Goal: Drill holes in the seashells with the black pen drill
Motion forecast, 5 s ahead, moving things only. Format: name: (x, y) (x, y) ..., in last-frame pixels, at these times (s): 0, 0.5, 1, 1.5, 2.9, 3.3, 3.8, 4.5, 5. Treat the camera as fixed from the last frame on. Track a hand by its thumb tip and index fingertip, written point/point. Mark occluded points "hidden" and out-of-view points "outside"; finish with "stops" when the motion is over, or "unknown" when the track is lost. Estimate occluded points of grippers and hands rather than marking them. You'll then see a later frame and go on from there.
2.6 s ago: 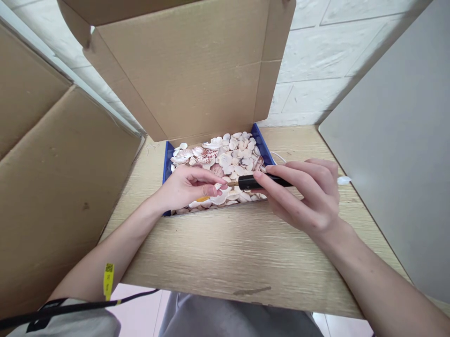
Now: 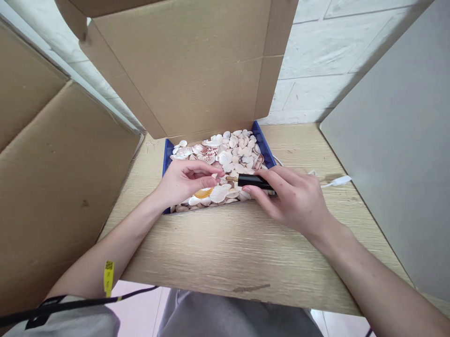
black pen drill: (259, 182) (258, 178) (248, 187) (250, 185) (251, 184) (252, 184) (252, 182) (254, 183) (257, 181)
small white seashell: (214, 176) (215, 177) (218, 184) (219, 180) (217, 173) (214, 171) (216, 170) (214, 169) (210, 163)
left hand: (220, 182)/(221, 173) (222, 183)/(222, 174) (224, 190)/(225, 179) (219, 185)/(225, 174) (219, 178)/(222, 169) (218, 174)/(221, 170) (218, 172)/(222, 168) (216, 171)/(220, 167) (213, 167)/(215, 159)
right hand: (248, 188)/(258, 177) (252, 186)/(254, 171) (241, 195)/(246, 178) (240, 193)/(245, 177) (241, 192)/(248, 177) (244, 191)/(250, 178) (244, 189)/(251, 178) (245, 188)/(253, 180) (247, 186)/(253, 177)

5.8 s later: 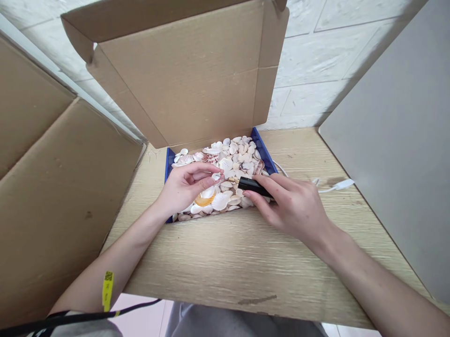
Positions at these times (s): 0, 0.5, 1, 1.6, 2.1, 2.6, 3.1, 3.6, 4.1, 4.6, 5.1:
small white seashell: (216, 176) (219, 182) (217, 180) (217, 186) (212, 177) (220, 187) (220, 190) (221, 187) (222, 184) (222, 183) (214, 173)
left hand: (221, 179)/(221, 173) (222, 186)/(228, 176) (221, 183)/(225, 176) (220, 188)/(227, 182) (216, 178)/(220, 173) (223, 189)/(229, 182) (223, 193)/(229, 185) (224, 192)/(229, 181) (224, 191)/(228, 175) (224, 195)/(229, 175) (218, 180)/(220, 170)
right hand: (249, 192)/(254, 182) (258, 185)/(255, 169) (252, 190)/(253, 174) (254, 188)/(257, 172) (251, 192)/(255, 176) (257, 193)/(251, 181) (254, 193)/(251, 178) (244, 199)/(247, 182) (245, 198)/(247, 180) (245, 197)/(248, 178) (250, 193)/(252, 175)

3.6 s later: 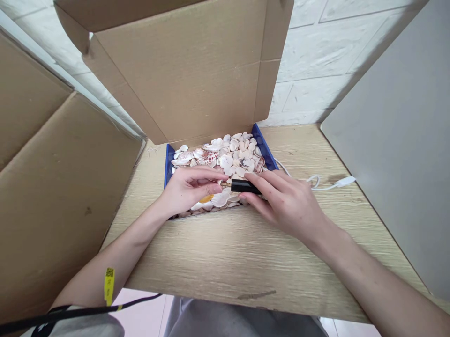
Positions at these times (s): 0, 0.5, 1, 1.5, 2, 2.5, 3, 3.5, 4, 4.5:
black pen drill: (251, 187) (252, 186) (253, 186) (257, 182) (258, 182) (262, 174) (262, 179) (259, 181) (262, 176) (265, 173)
small white seashell: (221, 183) (222, 181) (222, 179) (214, 170) (214, 170) (217, 177) (218, 182) (222, 187) (220, 179) (218, 176)
left hand: (224, 189)/(229, 178) (224, 188)/(228, 172) (224, 191)/(229, 171) (218, 176)/(220, 166) (217, 176)/(221, 166) (222, 183)/(225, 173) (223, 189)/(226, 177) (225, 196)/(230, 181) (224, 187)/(227, 175) (221, 182)/(225, 172)
right hand: (244, 196)/(247, 179) (245, 195)/(248, 177) (245, 194)/(248, 175) (250, 190)/(253, 172) (252, 189)/(254, 171) (260, 182)/(260, 165) (255, 183)/(256, 165) (256, 186)/(255, 176) (261, 181)/(259, 170) (263, 179)/(263, 166)

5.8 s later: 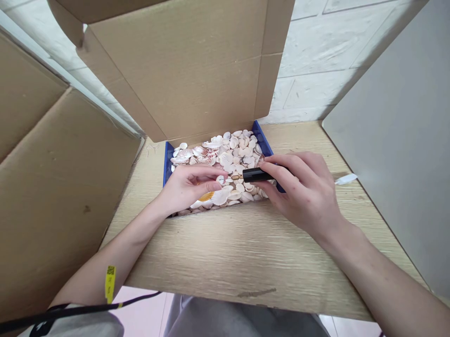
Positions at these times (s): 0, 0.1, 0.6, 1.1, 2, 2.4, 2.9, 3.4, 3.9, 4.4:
left hand: (223, 185)/(228, 177) (223, 185)/(227, 175) (226, 189)/(230, 181) (223, 183)/(226, 173) (220, 179)/(223, 168) (224, 190)/(231, 180) (220, 181)/(224, 169) (224, 190)/(230, 180) (220, 182)/(224, 171) (224, 189)/(228, 178)
right hand: (261, 180)/(261, 168) (260, 179)/(260, 167) (261, 181)/(258, 170) (254, 185)/(256, 163) (253, 186)/(259, 169) (264, 180)/(263, 168) (253, 188)/(262, 172) (259, 184)/(263, 171) (251, 189)/(261, 176) (262, 182)/(258, 169)

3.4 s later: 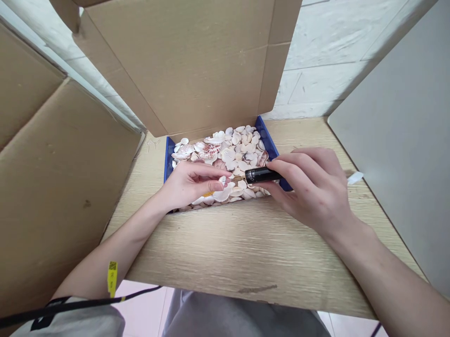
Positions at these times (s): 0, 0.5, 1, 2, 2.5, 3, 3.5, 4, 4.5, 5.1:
black pen drill: (266, 174) (265, 179) (266, 173) (263, 177) (263, 177) (262, 181) (258, 183) stops
left hand: (225, 186)/(232, 176) (222, 178)/(226, 167) (226, 185)/(230, 175) (225, 178)/(227, 169) (224, 179)/(228, 171) (225, 181)/(230, 170) (227, 187)/(235, 177) (228, 192)/(236, 169) (228, 187)/(233, 172) (228, 186)/(235, 174)
right hand: (262, 180)/(267, 167) (254, 185)/(263, 173) (265, 178)/(262, 164) (254, 185)/(260, 168) (253, 186)/(259, 169) (251, 187)/(261, 177) (245, 191)/(255, 178) (247, 191)/(253, 173) stops

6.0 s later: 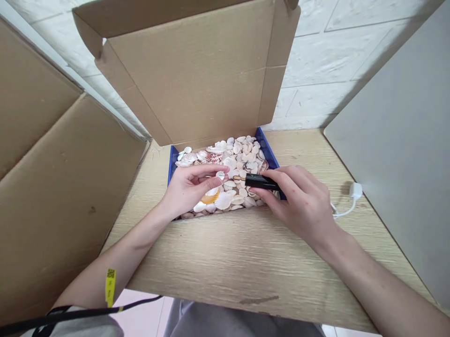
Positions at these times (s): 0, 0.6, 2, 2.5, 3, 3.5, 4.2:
small white seashell: (220, 175) (221, 176) (221, 182) (225, 186) (225, 189) (223, 187) (226, 192)
left hand: (225, 180)/(229, 170) (226, 182)/(229, 170) (229, 187)/(231, 180) (230, 191)/(234, 184) (230, 192)/(236, 187) (229, 191)/(236, 185) (231, 197)/(239, 187)
right hand: (255, 189)/(262, 176) (256, 188)/(262, 176) (255, 191)/(260, 167) (264, 187)/(263, 173) (266, 188)/(263, 177) (252, 201)/(262, 185) (253, 197)/(259, 177)

